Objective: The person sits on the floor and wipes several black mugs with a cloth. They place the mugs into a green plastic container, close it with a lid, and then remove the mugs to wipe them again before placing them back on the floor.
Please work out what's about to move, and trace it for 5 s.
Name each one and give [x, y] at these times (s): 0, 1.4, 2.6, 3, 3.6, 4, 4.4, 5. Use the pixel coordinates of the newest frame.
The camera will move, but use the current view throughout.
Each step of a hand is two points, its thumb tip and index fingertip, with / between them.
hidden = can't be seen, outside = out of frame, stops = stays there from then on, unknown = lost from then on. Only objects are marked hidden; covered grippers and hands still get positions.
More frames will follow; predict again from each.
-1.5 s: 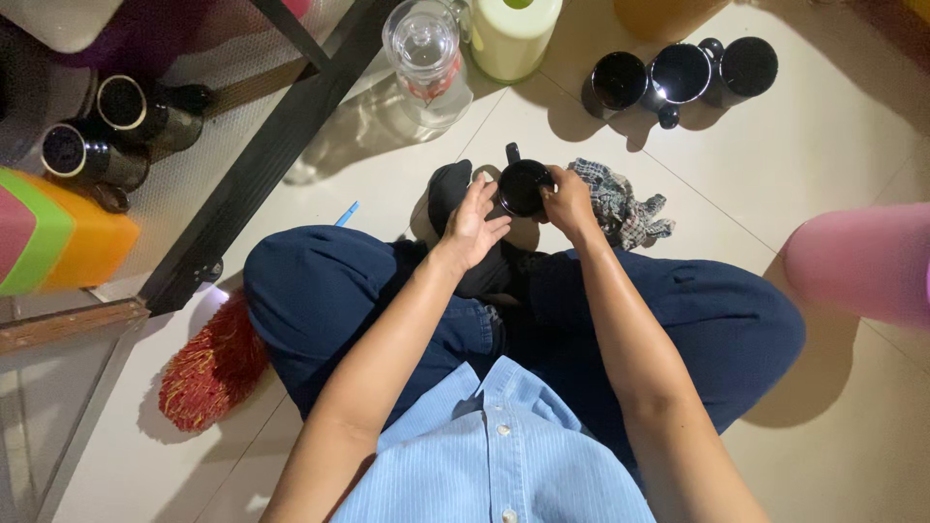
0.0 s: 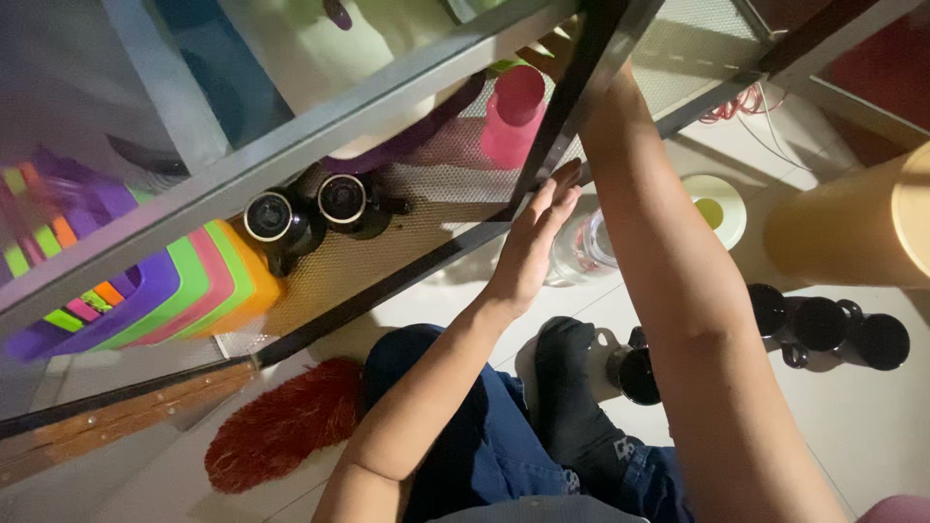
green oval plastic container: [509, 64] [509, 64] hidden hidden [756, 351] [636, 410] [591, 401] [656, 414]
pale oval lid with yellow knob: hidden hidden hidden hidden [745, 310] [615, 370] [569, 363] [638, 382]
black ceramic mug: [636, 373] [636, 373] [636, 373] [636, 373] [636, 373] [677, 394] [713, 414] [764, 440]
pale green container in plastic bag: hidden [715, 63] [754, 81] [754, 81] hidden hidden hidden hidden
left hand: [569, 196]/[578, 166] [588, 189]/[586, 159] [592, 188]/[567, 151] [597, 200]/[569, 162] [554, 278]/[588, 252] [496, 363]/[529, 334] [460, 355]/[492, 332] [551, 349]/[578, 348]
right hand: [577, 1]/[563, 3] [736, 44]/[722, 56] [591, 24]/[574, 32] unknown

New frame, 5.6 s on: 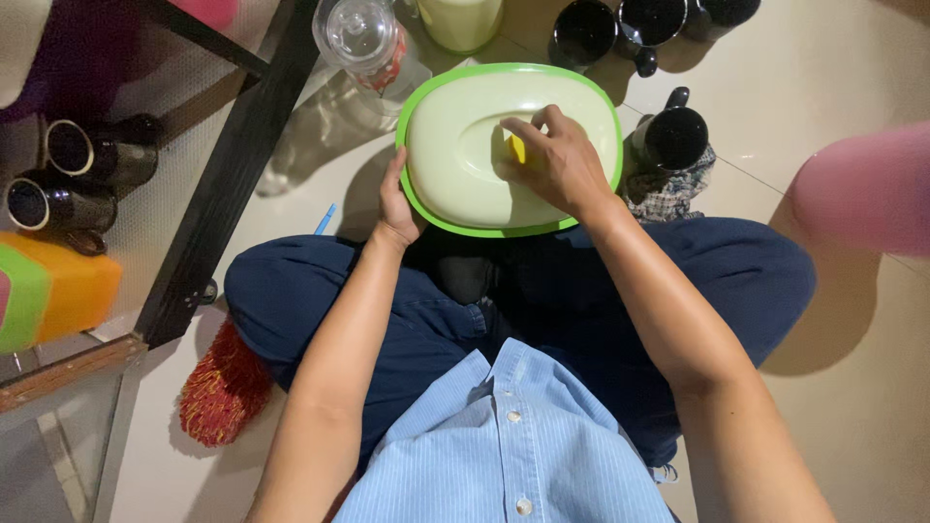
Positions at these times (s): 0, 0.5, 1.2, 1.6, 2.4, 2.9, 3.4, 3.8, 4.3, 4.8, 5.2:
green oval plastic container: [509, 151] [516, 143] [501, 134] stops
pale oval lid with yellow knob: [511, 150] [520, 141] [682, 48] [802, 75] [771, 95] [785, 55] stops
green plastic serving spoon: hidden hidden [503, 172] [503, 172] [505, 169] [416, 81] [360, 150] [355, 188] stops
black ceramic mug: [673, 137] [673, 137] [673, 137] [673, 137] [673, 137] [666, 115] [620, 77] [479, 130] [456, 135] [469, 130] [463, 130]
left hand: [398, 150]/[436, 140] [394, 136]/[410, 121] [392, 144]/[377, 121] [501, 161]/[505, 138] [495, 178]/[501, 157] [400, 125]/[399, 107] [344, 168]/[339, 169] [440, 197]/[408, 108] [455, 170]/[452, 92] [467, 167]/[459, 88] [464, 169]/[418, 82]
right hand: [504, 171]/[505, 126] [506, 163]/[500, 132] [727, 23]/outside [846, 22]/[878, 16] [767, 71]/[832, 27] [652, 145]/[661, 89] [604, 124]/[631, 45] [492, 136]/[480, 96] [485, 120]/[475, 103] [490, 118]/[483, 104] [472, 117]/[470, 93]

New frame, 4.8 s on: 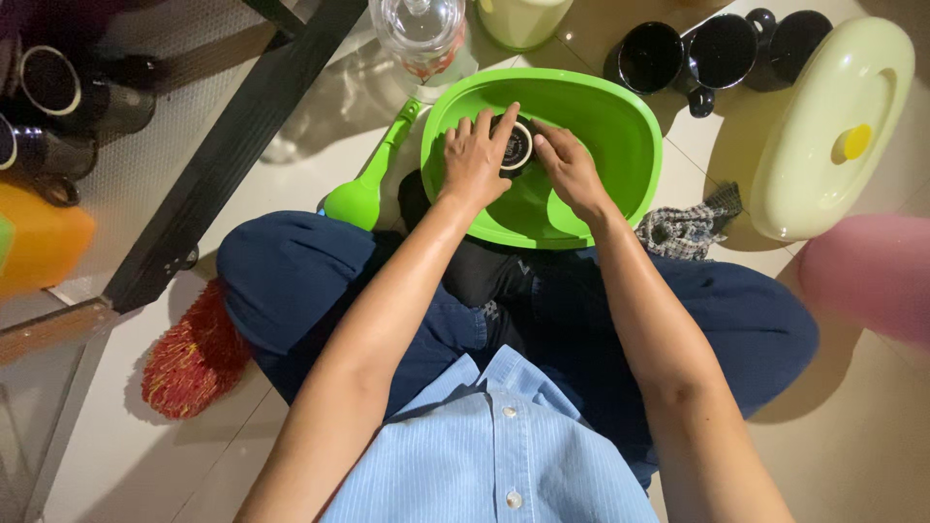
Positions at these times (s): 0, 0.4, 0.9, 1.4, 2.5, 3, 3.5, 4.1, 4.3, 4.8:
black ceramic mug: [84, 93] [84, 93] [84, 93] [66, 73] [592, 152] [588, 151] [584, 152] [566, 153] stops
black ceramic mug: [44, 154] [44, 154] [44, 154] [44, 154] [44, 154] [44, 154] [44, 154] [44, 154] [44, 154] [26, 126]
left hand: [501, 183]/[513, 105] [500, 186]/[477, 91] [215, 132]/[86, 102] [145, 133]/[2, 108] [568, 206]/[557, 138] [563, 212]/[558, 143] [556, 213]/[554, 142] [384, 171]/[321, 117] [195, 153]/[67, 141] outside
right hand: [538, 141]/[532, 124] [523, 138]/[526, 114] [239, 125]/[212, 85] [132, 81]/[101, 44] [614, 186]/[626, 166] [604, 185]/[616, 173] [602, 182]/[615, 167] [525, 137]/[525, 121] [292, 174]/[273, 139] [10, 165]/outside

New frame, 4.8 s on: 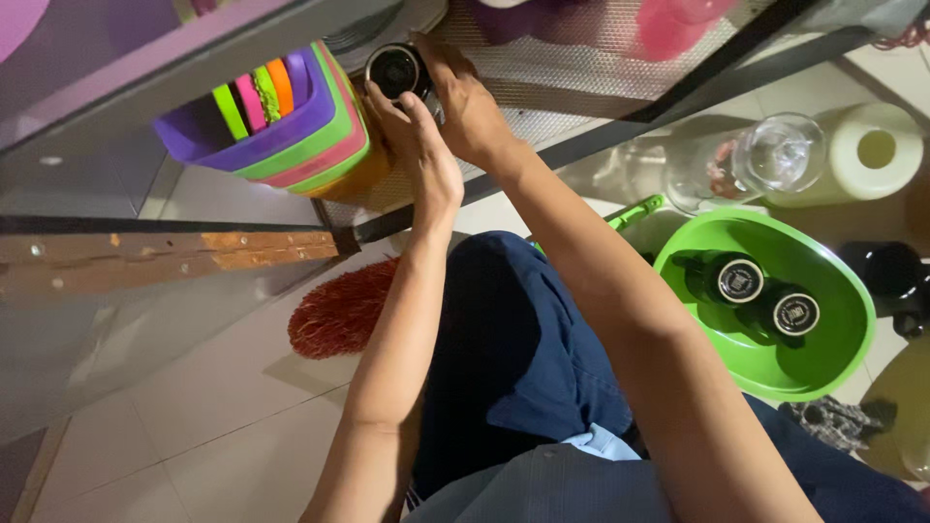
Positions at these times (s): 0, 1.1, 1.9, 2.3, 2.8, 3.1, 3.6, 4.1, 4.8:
green plastic serving spoon: [625, 218] [625, 218] [625, 218] [625, 218] [625, 218] [625, 218] [625, 218] [602, 226] [616, 225]
black ceramic mug: [728, 279] [703, 263] [703, 263] [714, 267] [725, 269] [731, 269] [739, 277] stops
black ceramic mug: [398, 77] [759, 300] [714, 322] [717, 320] [730, 320] [732, 321] [755, 334] stops
left hand: [410, 102]/[366, 82] [702, 274]/[729, 234] [681, 288]/[739, 247] [687, 291]/[744, 248] [689, 289]/[747, 248] [694, 297]/[746, 244] [685, 316]/[746, 252] [587, 246]/[592, 200] [600, 227]/[600, 223]
right hand: [411, 108]/[422, 37] [759, 334]/[814, 280] [697, 340]/[764, 310] [693, 335]/[764, 309] [689, 334]/[759, 302] [689, 330]/[761, 300] [708, 334]/[789, 302] [697, 318]/[776, 285] [717, 313]/[784, 284]

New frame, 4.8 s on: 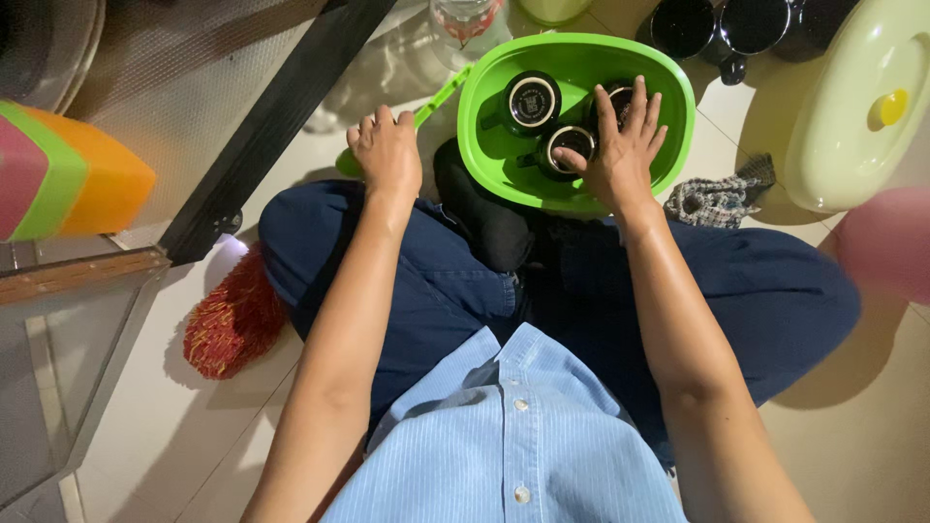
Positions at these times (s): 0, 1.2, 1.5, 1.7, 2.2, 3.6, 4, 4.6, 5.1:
pale oval lid with yellow knob: [868, 105] [868, 105] [868, 105] [868, 105] [868, 105] [868, 105] [868, 105] [868, 105] [906, 132]
green plastic serving spoon: [414, 121] [559, 68] [563, 68] [566, 71] [563, 95] [551, 189] [551, 192] [561, 194] [610, 207]
left hand: [405, 131]/[404, 126] [523, 86]/[542, 65] [533, 82]/[542, 61] [529, 81]/[542, 62] [527, 109]/[543, 89] [507, 179]/[518, 179] [509, 187]/[516, 188] [513, 188]/[513, 185] [554, 159]/[560, 133]
right hand: [555, 154]/[599, 89] [642, 86]/[626, 63] [642, 88]/[625, 67] [638, 88]/[628, 70] [640, 117]/[637, 99] [602, 196]/[601, 190] [621, 191]/[625, 181] [625, 182]/[629, 170] [928, 114]/outside

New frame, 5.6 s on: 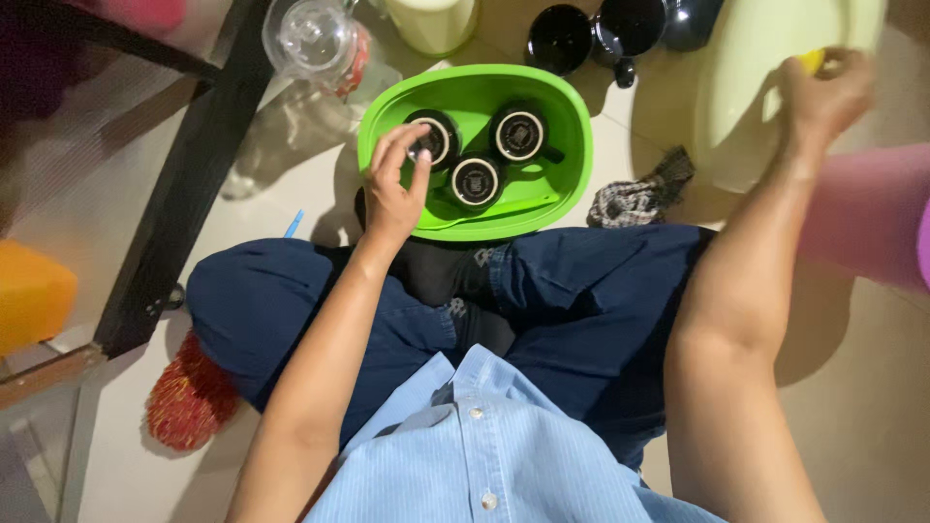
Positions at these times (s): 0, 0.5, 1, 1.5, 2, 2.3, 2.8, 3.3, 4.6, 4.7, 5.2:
green oval plastic container: [475, 153] [475, 153] [475, 153] [475, 153] [475, 153] [475, 153] [467, 143] [473, 148] [482, 125] [482, 111] outside
pale oval lid with yellow knob: [785, 76] [463, 146] [457, 145] [465, 134] [471, 132] [471, 139] [468, 141] [473, 146] [486, 115] [486, 101] outside
left hand: [422, 155]/[421, 129] [329, 135]/[339, 118] [385, 144]/[360, 120] [389, 148]/[358, 119] [391, 147]/[359, 117] [389, 144]/[355, 118] [388, 145]/[376, 137] [390, 148]/[379, 143] [362, 81]/[339, 62] [357, 63]/[331, 41] outside
right hand: [795, 75]/[821, 48] [468, 171]/[457, 132] [461, 166]/[447, 131] [459, 160]/[445, 128] [456, 159]/[447, 123] [462, 149]/[460, 117] [524, 140]/[574, 97] [537, 131]/[574, 102] [635, 117]/[611, 102] [632, 105]/[612, 88] outside

